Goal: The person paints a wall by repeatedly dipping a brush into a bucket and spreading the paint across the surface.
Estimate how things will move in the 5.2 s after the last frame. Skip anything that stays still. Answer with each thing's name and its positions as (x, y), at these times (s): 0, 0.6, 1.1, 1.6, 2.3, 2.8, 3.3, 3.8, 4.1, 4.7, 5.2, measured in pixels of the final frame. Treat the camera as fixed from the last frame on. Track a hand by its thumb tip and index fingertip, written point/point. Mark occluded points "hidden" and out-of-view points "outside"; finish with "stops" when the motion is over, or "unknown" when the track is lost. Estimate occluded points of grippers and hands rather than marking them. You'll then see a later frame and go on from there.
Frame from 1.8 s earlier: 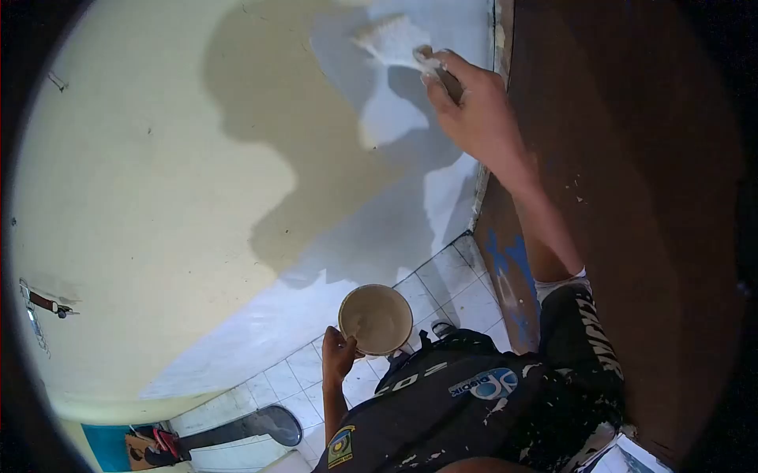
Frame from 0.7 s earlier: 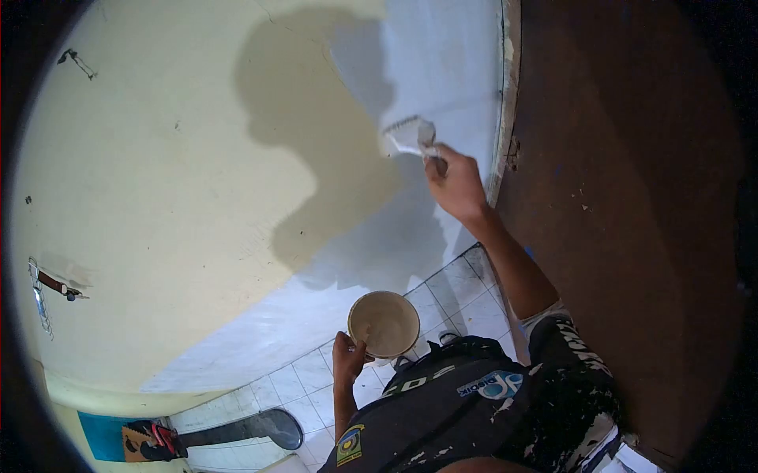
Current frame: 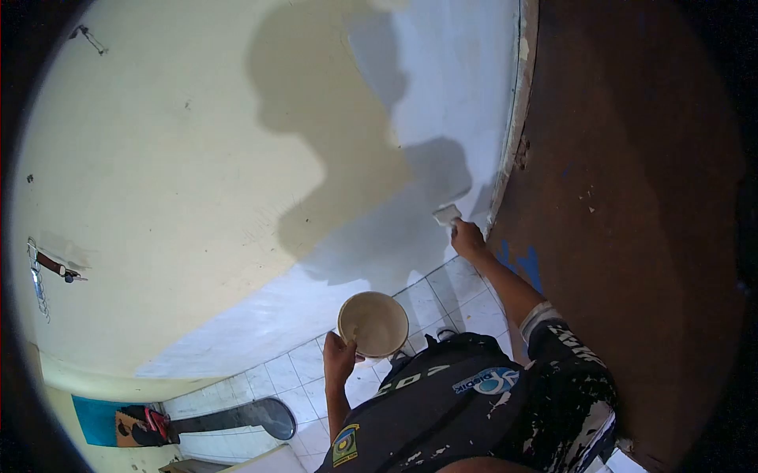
white paint brush: (450, 218) (436, 33) (456, 173) (383, 25) (422, 175) (371, 82) (416, 270) (360, 407) (353, 411) stops
small white paint bucket: (373, 324) (379, 320) (376, 324) (376, 322) (376, 326) (381, 330) (357, 360) (348, 400) (343, 409) (330, 421) (323, 424)
left hand: (354, 341)/(344, 345) (357, 338)/(347, 340) (356, 340)/(347, 343) (355, 340)/(345, 343) (357, 342)/(348, 345) (360, 349)/(352, 352) (338, 375)/(329, 378) (335, 412)/(326, 409) (334, 418)/(325, 412) (324, 430)/(316, 422) (318, 431)/(309, 424)
right hand: (453, 229)/(453, 218) (454, 67)/(454, 51) (460, 193)/(463, 175) (403, 57)/(402, 37) (431, 188)/(431, 177) (387, 119)/(384, 90) (425, 289)/(427, 280) (372, 415)/(370, 404) (370, 420)/(364, 414) (367, 409)/(362, 405) (367, 411)/(360, 404)

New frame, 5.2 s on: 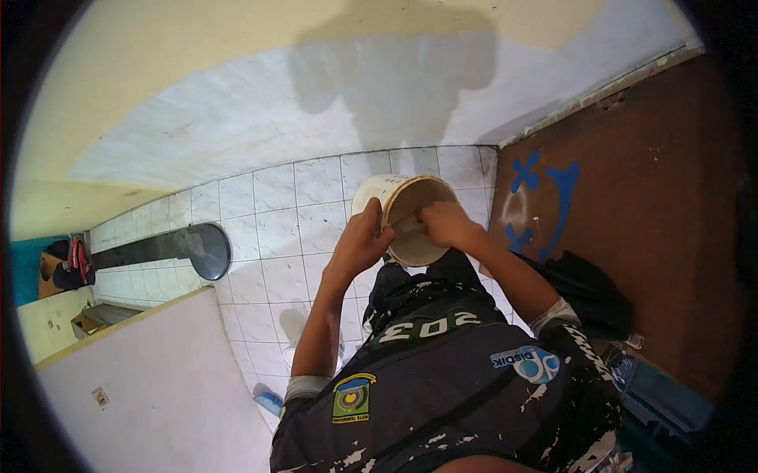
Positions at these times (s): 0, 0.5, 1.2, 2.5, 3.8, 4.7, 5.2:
white paint brush: (412, 220) (433, 220) (585, 84) (602, 20) (559, 58) hidden (574, 70)
small white paint bucket: (407, 218) (387, 207) (439, 164) (463, 120) (468, 126) (481, 123) (471, 123)
left hand: (391, 229)/(378, 216) (372, 221)/(358, 219) (412, 173)/(397, 173) (440, 124)/(427, 123) (449, 130)/(434, 128) (461, 126)/(447, 122) (448, 125)/(436, 123)
right hand: (432, 226)/(423, 217) (462, 228)/(448, 226) (588, 115)/(587, 104) (599, 43)/(606, 31) (554, 77)/(561, 64) (659, 23)/(660, 17) (578, 84)/(578, 79)

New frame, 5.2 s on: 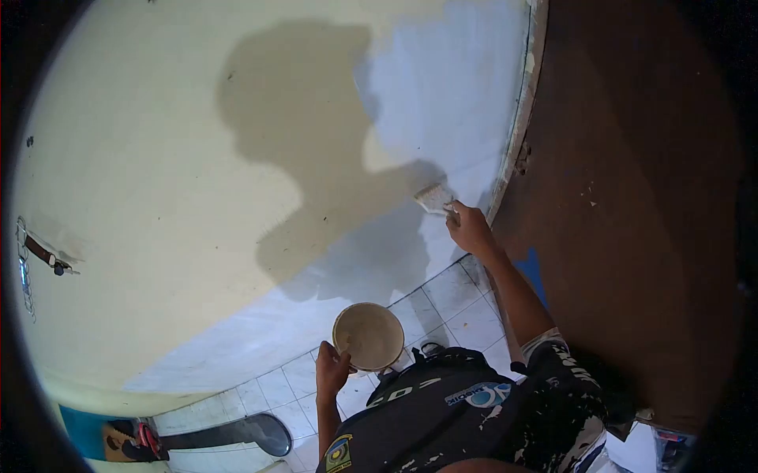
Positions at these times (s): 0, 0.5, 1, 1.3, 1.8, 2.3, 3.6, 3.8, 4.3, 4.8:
white paint brush: (439, 203) (422, 199) (425, 174) (412, 99) (431, 231) (395, 109) (433, 187) (443, 222) (435, 127) (418, 202)
right hand: (450, 218)/(450, 208) (426, 222)/(426, 209) (433, 187)/(434, 180) (432, 136)/(429, 115) (434, 246)/(434, 235) (417, 137)/(415, 122) (438, 210)/(440, 203) (450, 237)/(451, 228) (452, 152)/(452, 140) (422, 226)/(422, 208)

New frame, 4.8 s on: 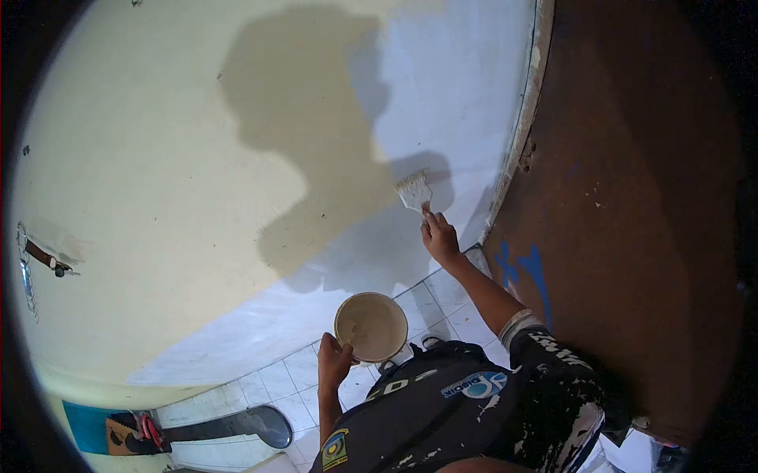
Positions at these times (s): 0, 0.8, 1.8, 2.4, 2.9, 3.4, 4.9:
white paint brush: (419, 197) (392, 116) (411, 352) (358, 438) (349, 428) (360, 420) (340, 139)
small white paint bucket: (371, 326) (374, 327) (359, 384) (355, 431) (338, 440) (340, 440) (349, 356)
left hand: (348, 345)/(338, 347) (352, 345)/(343, 346) (340, 398)/(330, 399) (342, 441)/(334, 440) (332, 448)/(324, 443) (332, 446)/(324, 442) (331, 369)/(321, 371)
right hand: (423, 223)/(423, 204) (409, 155)/(407, 132) (422, 369)/(421, 357) (372, 447)/(367, 435) (363, 436)/(352, 429) (373, 427)/(368, 421) (374, 188)/(373, 157)

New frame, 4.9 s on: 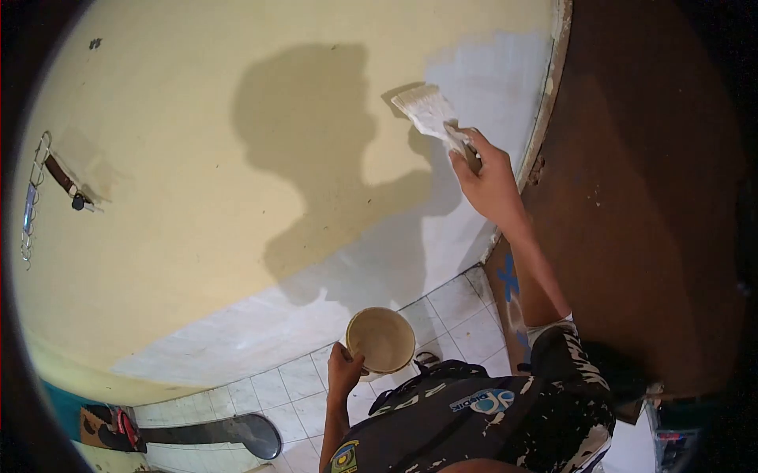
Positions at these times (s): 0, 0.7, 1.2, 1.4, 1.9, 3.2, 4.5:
white paint brush: (435, 117) (434, 85) (431, 216) (437, 149) (432, 199) (431, 211) (414, 101)
small white paint bucket: (380, 341) (377, 321) stops
left hand: (361, 353)/(350, 356) (358, 336)/(348, 340) (356, 335)/(345, 338) stops
right hand: (457, 155)/(456, 134) (448, 124)/(443, 96) (438, 238)/(436, 220) (450, 183)/(450, 161) (438, 222)/(437, 201) (434, 235)/(435, 216) (428, 140)/(426, 111)

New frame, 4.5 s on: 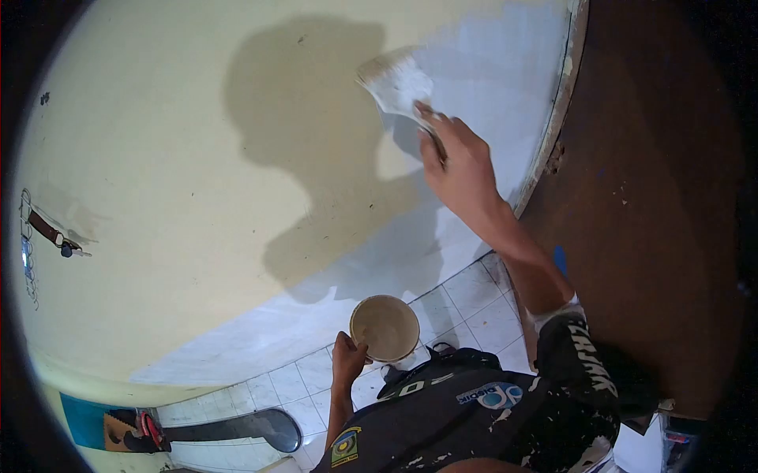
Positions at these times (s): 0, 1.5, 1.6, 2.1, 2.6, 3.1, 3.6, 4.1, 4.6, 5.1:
white paint brush: (407, 96) (433, 211) (437, 226) (427, 176) (432, 197) (462, 148) (458, 235) (451, 320) (401, 411) (354, 452)
small white paint bucket: (384, 329) (383, 331) (382, 332) (384, 333) (380, 331) (380, 332) (387, 338) (377, 373) (362, 419) (336, 458)
left hand: (362, 343)/(352, 346) (362, 347)/(353, 349) (362, 349)/(353, 352) (363, 349)/(354, 351) (360, 349)/(351, 351) (359, 349)/(349, 351) (363, 356)/(352, 359) (354, 389)/(344, 390) (348, 430)/(339, 430) (331, 466)/(323, 463)
right hand: (429, 143)/(423, 108) (437, 237)/(438, 216) (441, 251)/(441, 232) (436, 199)/(435, 182) (437, 224)/(437, 204) (469, 186)/(472, 174) (463, 253)/(466, 243) (460, 338)/(460, 330) (416, 425)/(414, 411) (370, 457)/(362, 451)

